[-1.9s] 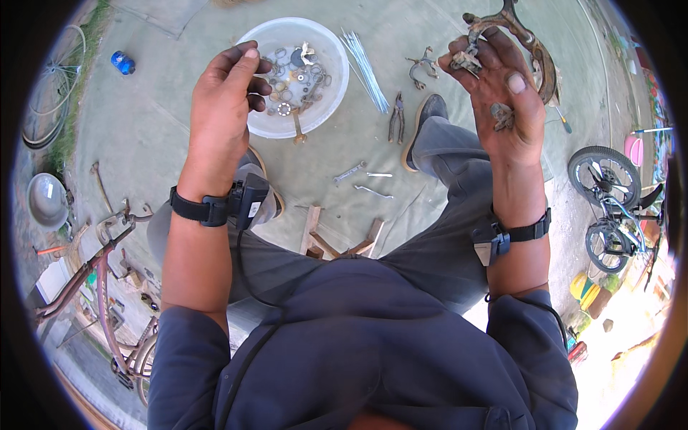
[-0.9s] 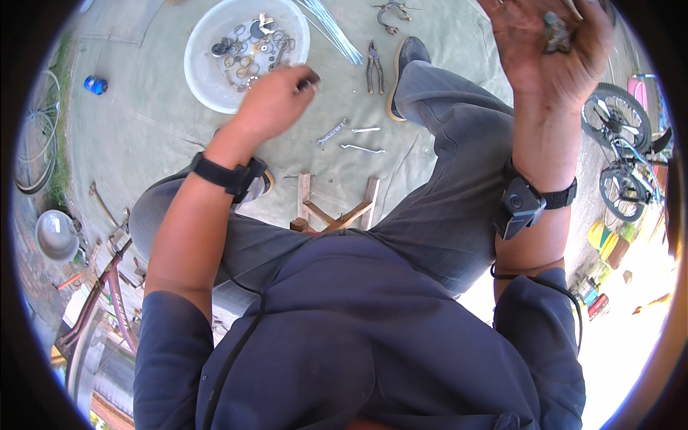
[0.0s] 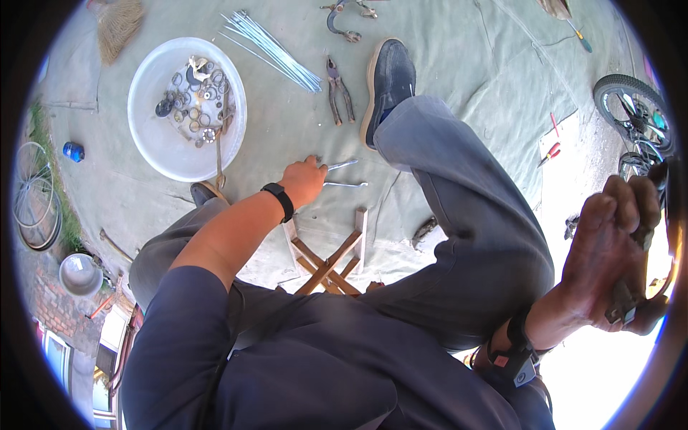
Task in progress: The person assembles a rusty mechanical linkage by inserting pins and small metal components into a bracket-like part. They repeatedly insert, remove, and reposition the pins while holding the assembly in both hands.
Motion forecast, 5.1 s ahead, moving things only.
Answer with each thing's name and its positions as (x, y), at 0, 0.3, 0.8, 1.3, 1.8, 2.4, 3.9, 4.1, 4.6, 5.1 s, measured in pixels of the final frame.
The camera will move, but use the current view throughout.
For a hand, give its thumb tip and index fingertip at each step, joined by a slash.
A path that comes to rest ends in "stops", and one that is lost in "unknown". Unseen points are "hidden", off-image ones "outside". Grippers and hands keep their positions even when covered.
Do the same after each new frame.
rusty bicycle brake caliper: (658, 253) (667, 210) (666, 199) (667, 184) hidden hidden (92, 359) (95, 360) (109, 346) (94, 340)
steel open-end wrench: (316, 163) (312, 163) (306, 163) (298, 170) (318, 165) (117, 347) (130, 356) (131, 355) (111, 333) (133, 348)
left hand: (312, 182)/(320, 170) (310, 175)/(315, 165) (300, 151)/(306, 142) (291, 158)/(297, 151) (306, 165)/(310, 161) (92, 337)/(89, 315) (113, 344)/(118, 330) (115, 345)/(121, 328) (113, 317)/(101, 319) (114, 340)/(123, 318)
right hand: (640, 335)/(657, 201) (657, 295)/(645, 194) (660, 283)/(636, 145) unknown

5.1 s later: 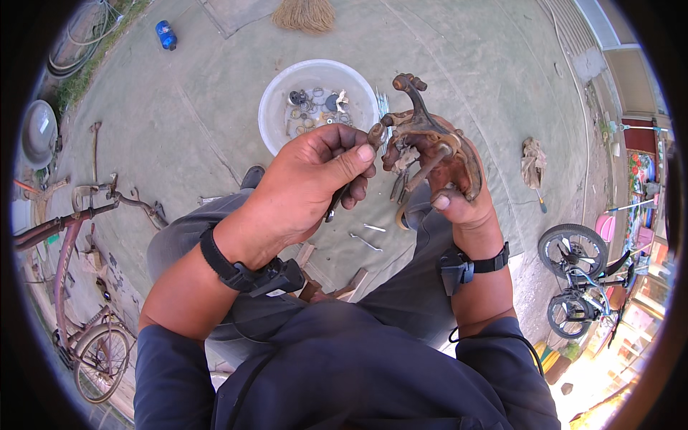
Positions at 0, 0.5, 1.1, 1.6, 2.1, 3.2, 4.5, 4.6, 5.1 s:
rusty bicycle brake caliper: (432, 129) (418, 140) (433, 131) (417, 144) (429, 133) (420, 137) (420, 146) stops
steel open-end wrench: (353, 172) (348, 172) (342, 133) (357, 174) (357, 149) (353, 165) (359, 181) stops
left hand: (372, 146)/(375, 150) (369, 143)/(368, 148) (354, 143)/(350, 135) (373, 136)/(377, 146) (369, 148)/(364, 149) (370, 146)/(367, 152) (375, 142)/(379, 153) stops
right hand: (430, 199)/(407, 116) (416, 201)/(401, 122) (443, 202)/(407, 121) (405, 205)/(408, 119) (432, 205)/(401, 125) (422, 204)/(402, 126) (409, 209)/(410, 124) stops

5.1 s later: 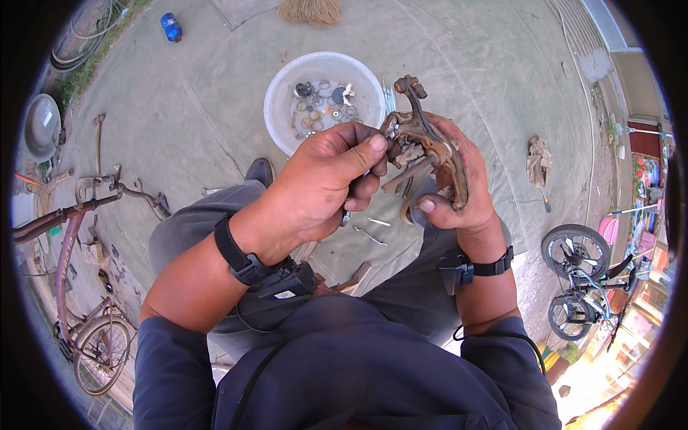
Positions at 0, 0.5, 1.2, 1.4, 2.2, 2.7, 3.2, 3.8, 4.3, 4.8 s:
rusty bicycle brake caliper: (428, 138) (438, 127) (435, 135) (445, 121) (421, 139) (423, 139) (430, 128) (434, 119) (432, 121) (421, 121)
steel open-end wrench: (365, 174) (372, 150) (356, 147) (348, 132) (359, 166) (358, 166) (364, 141) (360, 133) (343, 130) (347, 135)
left hand: (381, 134)/(387, 148) (383, 141)/(381, 146) (348, 152)/(351, 137) (361, 144)/(354, 133) (377, 131)/(380, 149) (378, 133)/(376, 148) (377, 142)/(372, 143) (369, 142)/(360, 138) (357, 110)/(353, 124) (366, 119)/(361, 126)
right hand: (421, 201)/(416, 116) (445, 195)/(418, 118) (470, 199)/(409, 137) (469, 189)/(413, 122) (410, 202)/(410, 118) (415, 203)/(408, 120) (433, 196)/(407, 127) (453, 187)/(407, 115) (397, 170)/(426, 89) (392, 164)/(428, 86)

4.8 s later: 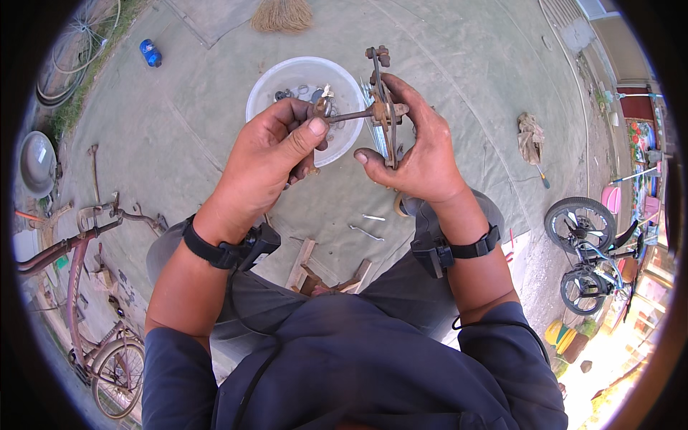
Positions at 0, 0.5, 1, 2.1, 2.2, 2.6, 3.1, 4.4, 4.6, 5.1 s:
rusty bicycle brake caliper: (383, 110) (379, 113) (372, 116) (371, 114) (371, 113) (368, 111) (346, 122) (314, 108) (309, 111) (308, 114)
steel open-end wrench: (308, 134) (310, 134) (309, 134) (307, 135) (304, 135) (301, 135) (302, 140) (280, 127) (281, 128) (283, 135)
left hand: (321, 115)/(324, 123) (323, 119)/(324, 123) (324, 121)/(324, 125) (321, 115)/(321, 126) (321, 115)/(320, 126) (316, 113)/(318, 125) (322, 121)/(320, 117) (284, 92)/(302, 92) (284, 100)/(301, 91) (283, 107)/(299, 93)
right hand: (361, 156)/(385, 74) (359, 159)/(381, 73) (355, 163)/(377, 79) (352, 158)/(386, 69) (352, 156)/(387, 69) (351, 151)/(384, 74) (344, 173)/(368, 76) (343, 179)/(367, 78) (345, 175)/(361, 84) (346, 171)/(357, 84)

